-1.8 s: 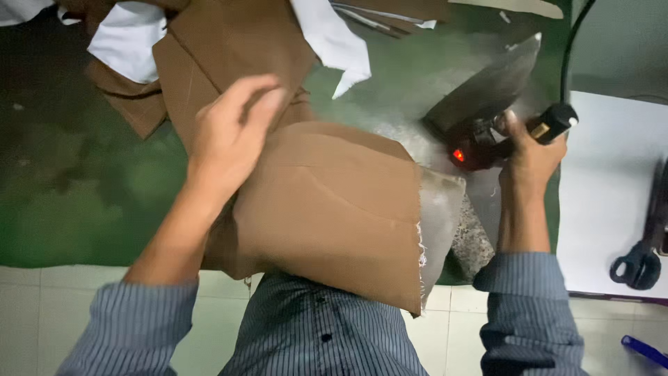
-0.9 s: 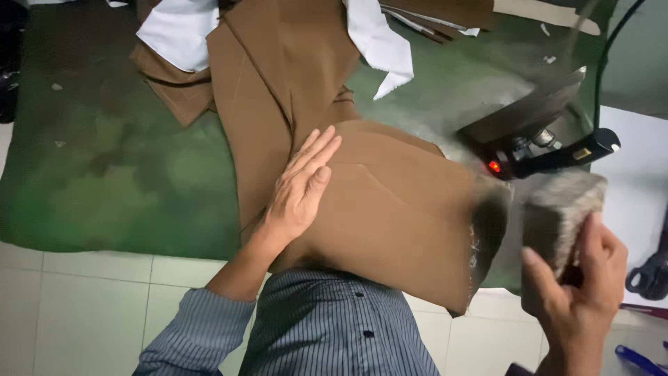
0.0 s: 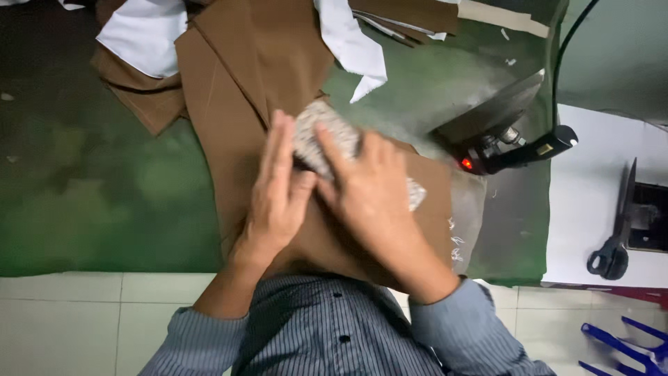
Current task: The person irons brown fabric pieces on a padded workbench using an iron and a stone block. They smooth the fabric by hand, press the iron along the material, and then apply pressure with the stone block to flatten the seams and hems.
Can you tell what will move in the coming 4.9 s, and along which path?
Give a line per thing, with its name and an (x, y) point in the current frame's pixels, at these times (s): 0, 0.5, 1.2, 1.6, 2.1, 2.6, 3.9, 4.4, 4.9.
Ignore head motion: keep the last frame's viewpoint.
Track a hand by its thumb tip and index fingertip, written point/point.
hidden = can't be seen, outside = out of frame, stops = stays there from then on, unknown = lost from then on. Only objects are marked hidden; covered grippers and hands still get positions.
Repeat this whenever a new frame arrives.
speckled stone block: (353, 159) (447, 223) (486, 214) (492, 220) (503, 229) stops
large brown fabric piece: (329, 219) (329, 219) (329, 219) (329, 219) (370, 221) (367, 220) (353, 212) (358, 207) (380, 208)
left hand: (308, 177)/(287, 123) (334, 191)/(325, 144) (243, 190)/(250, 182) (309, 200)/(309, 161) (440, 239)/(449, 183) (367, 217)/(360, 162) (271, 152)/(267, 129) (308, 115)/(300, 102) (304, 183)/(279, 147)
right hand: (314, 175)/(321, 127) (412, 251)/(412, 205) (458, 226)/(475, 200) (439, 172)/(458, 179) (516, 213)/(520, 227) (469, 245)/(469, 250) (394, 252)/(413, 194) (393, 252)/(420, 190) (532, 192)/(560, 178)

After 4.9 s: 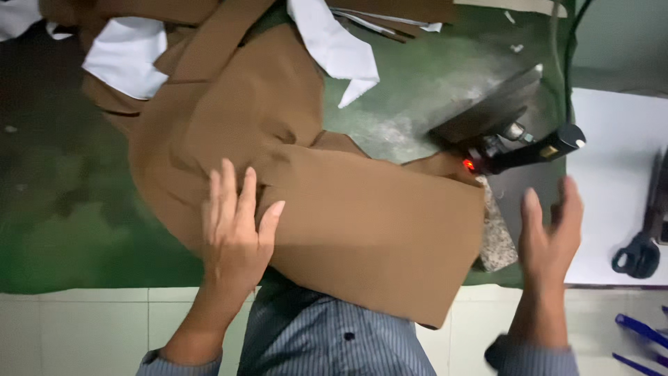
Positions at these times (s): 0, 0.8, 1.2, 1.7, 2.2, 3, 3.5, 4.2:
steam iron with black handle: (501, 127) (514, 186) (398, 217) (305, 189) (399, 197) (509, 223) (494, 216) (269, 197)
large brown fabric piece: (360, 225) (360, 225) (320, 224) (335, 230) stops
left hand: (278, 206)/(249, 171) (331, 217)/(308, 162) (271, 169)/(285, 157) (243, 214)/(272, 205) (398, 328)/(407, 321) (404, 339)/(432, 307) (421, 344)/(428, 319) (383, 348)/(392, 328)
right hand: (532, 197)/(565, 180) (526, 182)/(559, 167) (376, 227)/(426, 194) (268, 212)/(322, 183) (365, 205)/(416, 184) (505, 193)/(547, 203) (483, 219)/(531, 210) (216, 217)/(268, 180)

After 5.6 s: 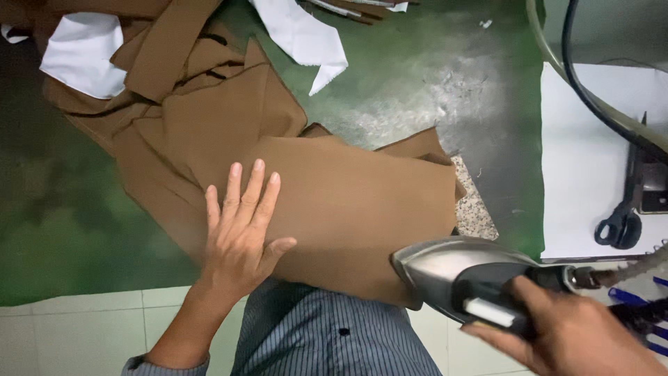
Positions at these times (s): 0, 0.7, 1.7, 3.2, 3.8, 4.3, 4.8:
steam iron with black handle: (480, 284) (480, 84) (472, 89) stops
speckled stone block: (472, 204) (472, 204) (465, 210) (453, 181) (434, 184) stops
large brown fabric piece: (339, 214) (339, 214) (339, 214) (339, 214) (357, 211) (338, 212) (312, 211)
left hand: (294, 245)/(275, 178) (289, 222)/(261, 173) (268, 214)/(250, 175) (315, 235)/(304, 181) (378, 283)/(375, 219) (198, 173)/(174, 155) (183, 190)/(141, 198)
right hand: (475, 335)/(508, 304) (493, 90)/(524, 93) (460, 249)/(475, 195) (459, 175)/(481, 179) (506, 225)/(509, 251) (487, 194)/(483, 187) (382, 182)/(382, 161)

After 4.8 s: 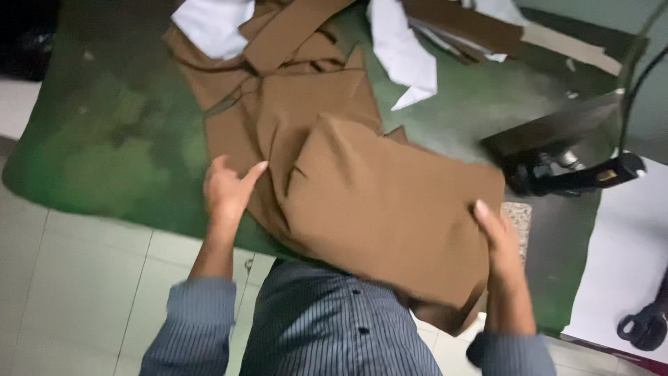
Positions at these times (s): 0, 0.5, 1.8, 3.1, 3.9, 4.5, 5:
steam iron with black handle: (558, 151) (558, 151) (558, 151) (558, 151) (555, 139) (440, 219) (322, 156)
speckled stone block: (518, 230) (518, 230) (399, 94) (408, 90) stops
large brown fabric piece: (381, 214) (325, 197) (317, 195) (372, 191) (354, 202) stops
left hand: (260, 161)/(218, 156) (227, 172)/(196, 163) (240, 168)/(229, 129) (376, 212)/(385, 171) (420, 260)/(423, 201) (275, 144)/(293, 144) (255, 97)/(267, 117)
right hand: (465, 206)/(461, 188) (382, 153)/(407, 164) (428, 92)/(430, 77) (392, 222)/(412, 179) (568, 145)/(576, 158) (440, 217)/(482, 199) (285, 179)/(338, 163)

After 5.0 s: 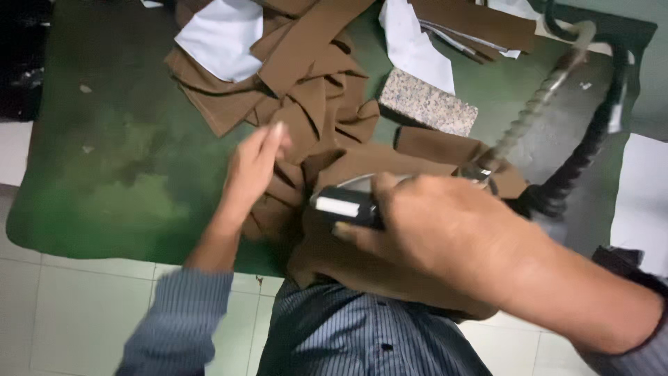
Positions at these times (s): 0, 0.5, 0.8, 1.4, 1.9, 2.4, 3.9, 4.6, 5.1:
steam iron with black handle: (381, 209) (446, 197) (454, 219) (481, 271) (528, 297) (588, 186) (583, 156) stops
speckled stone block: (428, 104) (428, 104) (424, 103) (370, 158) (392, 223) (543, 251) (202, 184) stops
large brown fabric piece: (381, 245) (381, 245) (381, 245) (381, 245) (381, 245) (381, 245) (404, 223) (393, 219) (396, 215)
left hand: (277, 131)/(288, 146) (418, 134)/(448, 88) (418, 141)/(458, 99) (367, 220)/(385, 150) (388, 261)/(430, 220) (531, 290)/(587, 247) (392, 274)/(389, 218) (403, 269)/(397, 214) (427, 267)/(424, 208)
right hand: (341, 234)/(389, 207) (434, 221)/(489, 222) (434, 256)/(480, 247) (440, 350)/(473, 336) (513, 354)/(545, 309) (608, 198)/(609, 196) (520, 240)/(518, 259) (554, 250)/(551, 264) (459, 296)/(477, 233)

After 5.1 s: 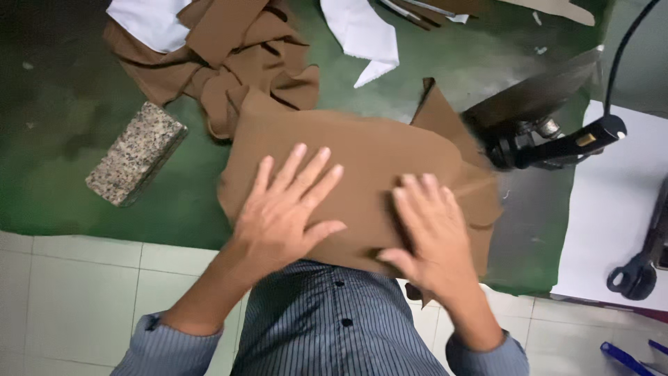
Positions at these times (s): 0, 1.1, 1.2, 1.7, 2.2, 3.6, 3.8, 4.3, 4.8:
steam iron with black handle: (538, 117) (453, 230) (426, 221) (233, 165) (383, 197) (542, 96) (540, 97) (528, 93) (528, 93)
speckled stone block: (136, 154) (136, 154) (136, 154) (136, 154) (177, 153) (319, 185) (233, 164) (166, 150) (156, 148)
large brown fabric piece: (360, 193) (358, 196) (358, 196) (358, 196) (358, 196) (358, 196) (358, 196) (369, 201) (410, 207)
left hand: (343, 225)/(339, 166) (318, 206)/(287, 140) (294, 192)/(260, 135) (181, 145)/(148, 109) (196, 160)/(170, 108) (351, 224)/(364, 169) (249, 201)/(244, 137) (207, 150)/(196, 123) (407, 262)/(416, 203)
right hand: (382, 257)/(399, 192) (462, 246)/(508, 232) (433, 248)/(477, 216) (187, 199)/(232, 175) (370, 235)/(416, 225) (544, 106)/(568, 104) (542, 138)/(573, 126) (448, 208)/(451, 243) (542, 230)/(545, 253)

